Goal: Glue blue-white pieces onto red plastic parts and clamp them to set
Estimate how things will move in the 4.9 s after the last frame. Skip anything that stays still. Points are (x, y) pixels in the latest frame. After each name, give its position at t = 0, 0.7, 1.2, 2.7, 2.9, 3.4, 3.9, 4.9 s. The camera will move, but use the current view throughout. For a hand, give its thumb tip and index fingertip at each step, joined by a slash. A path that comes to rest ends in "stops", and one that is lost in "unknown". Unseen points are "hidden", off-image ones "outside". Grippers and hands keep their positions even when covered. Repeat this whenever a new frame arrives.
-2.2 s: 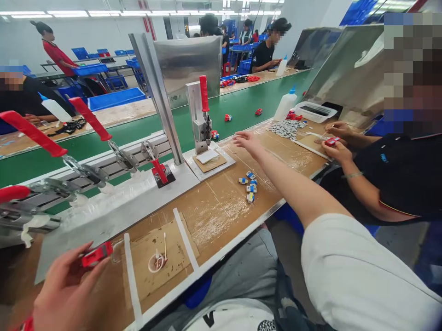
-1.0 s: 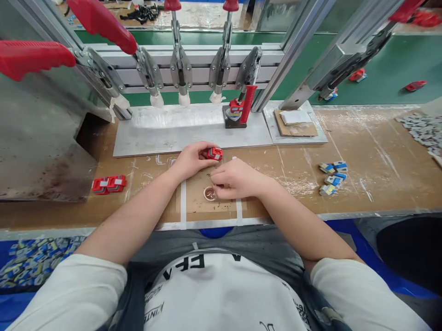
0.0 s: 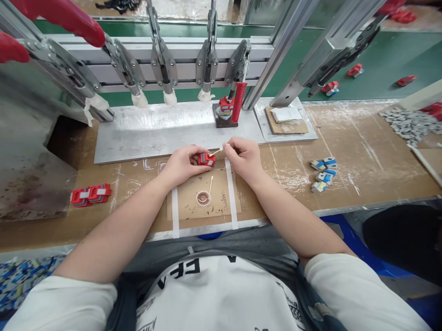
red plastic part: (205, 159) (205, 159) (202, 150) (205, 147) (208, 149) (258, 118) (294, 105) (293, 102)
thin glue stick: (216, 152) (219, 152) (241, 168) hidden hidden hidden hidden hidden
blue-white piece: hidden hidden hidden (223, 144) (219, 148) (269, 121) hidden hidden
red lever of upright press clamp: (392, 6) (392, 6) (392, 6) (392, 6) (392, 6) (392, 6) (392, 6) (378, 86)
left hand: (212, 168)/(211, 156) (211, 167)/(212, 155) (214, 159)/(206, 145) (210, 156)/(206, 141) (213, 160)/(210, 143) (262, 131)/(261, 110) (299, 116)/(296, 107) (298, 111)/(293, 103)
right hand: (224, 145)/(231, 156) (226, 144)/(233, 158) (247, 168)/(249, 171) (222, 152)/(218, 138) (217, 156)/(214, 144) (265, 132)/(257, 117) (344, 84)/(335, 84) (379, 96)/(380, 67)

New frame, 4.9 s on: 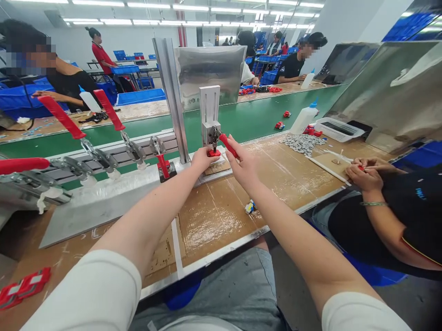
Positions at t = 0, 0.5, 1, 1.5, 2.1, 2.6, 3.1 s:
red plastic part: (35, 281) (35, 281) (28, 286) (22, 290) (140, 207) (146, 213) (148, 215)
thin glue stick: hidden hidden hidden hidden (144, 250) (142, 250) (151, 207)
red lever of upright press clamp: (229, 145) (226, 151) (220, 153) (215, 157) stops
left hand: (219, 158)/(215, 153) (220, 159)/(216, 155) (199, 163)/(195, 160) (33, 293)/(38, 273) (146, 215)/(144, 199) (151, 222)/(152, 207) (152, 223)/(152, 206)
right hand: (227, 151)/(224, 137) (227, 158)/(225, 145) (219, 164)/(224, 157) (132, 246)/(156, 233) (139, 250)/(160, 243) (141, 250)/(158, 241) (153, 199)/(168, 205)

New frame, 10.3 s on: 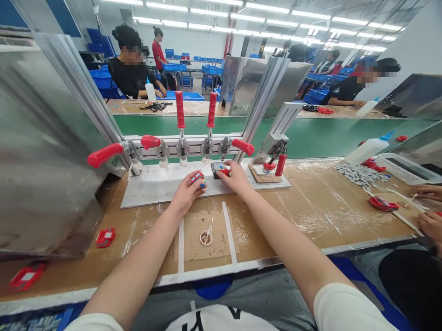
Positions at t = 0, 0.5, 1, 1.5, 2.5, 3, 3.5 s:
red plastic part: (196, 178) (220, 169) (220, 162) stops
red plastic part: (106, 237) (106, 237) (106, 237) (106, 237) (106, 237) (132, 220) (150, 208)
red part with blue-white piece attached: (224, 171) (233, 205) (233, 205) (233, 205) (236, 212) hidden hidden
red lever of upright press clamp: (280, 165) (280, 165) (280, 165) (280, 165) (280, 165) (280, 165) (307, 110)
red toggle clamp handle: (243, 146) (243, 146) (245, 152) (234, 166) (227, 164) stops
left hand: (203, 180)/(200, 171) (224, 173)/(222, 164) (225, 164)/(222, 157) (225, 165)/(223, 159) (207, 197)/(206, 182) unknown
right hand: (219, 169)/(224, 165) (240, 183)/(241, 173) (245, 142)/(233, 147) (234, 169)/(229, 164) (232, 219)/(229, 208) (288, 162)/(291, 159) (330, 102)/(305, 108)

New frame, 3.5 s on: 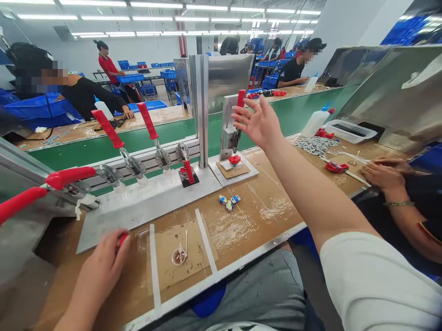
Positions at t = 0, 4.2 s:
red plastic part: (122, 240) (117, 305)
left hand: (128, 240)/(127, 236) (124, 295)/(116, 294)
right hand: (257, 93)/(243, 101) (198, 189)/(199, 188)

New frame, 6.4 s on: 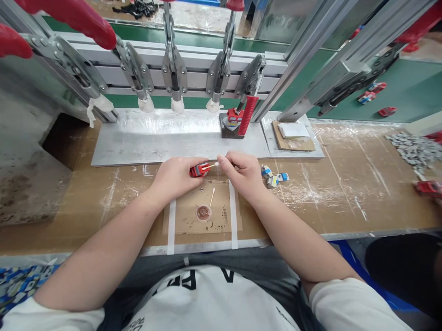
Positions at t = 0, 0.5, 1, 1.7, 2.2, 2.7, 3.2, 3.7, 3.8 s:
red plastic part: (200, 170) (200, 170) (200, 167) (197, 159) (198, 163) (203, 166) (203, 156) (208, 158) (208, 157)
thin glue stick: (211, 165) (213, 165) (213, 192) hidden hidden hidden hidden hidden hidden
blue-white piece: hidden hidden hidden (262, 170) (225, 150) (221, 158) (213, 156) stops
left hand: (198, 177)/(207, 168) (198, 177)/(207, 168) (202, 173)/(205, 158) (211, 167)/(205, 153) (210, 171)/(205, 161) (212, 176)/(212, 160) (192, 159)/(202, 143) (196, 160)/(206, 144) (204, 162)/(208, 142)
right hand: (219, 157)/(230, 174) (222, 157)/(236, 172) (213, 179)/(233, 189) (259, 172)/(259, 168) (227, 145)/(218, 137) (220, 163)/(214, 151) (213, 159)/(211, 151) stops

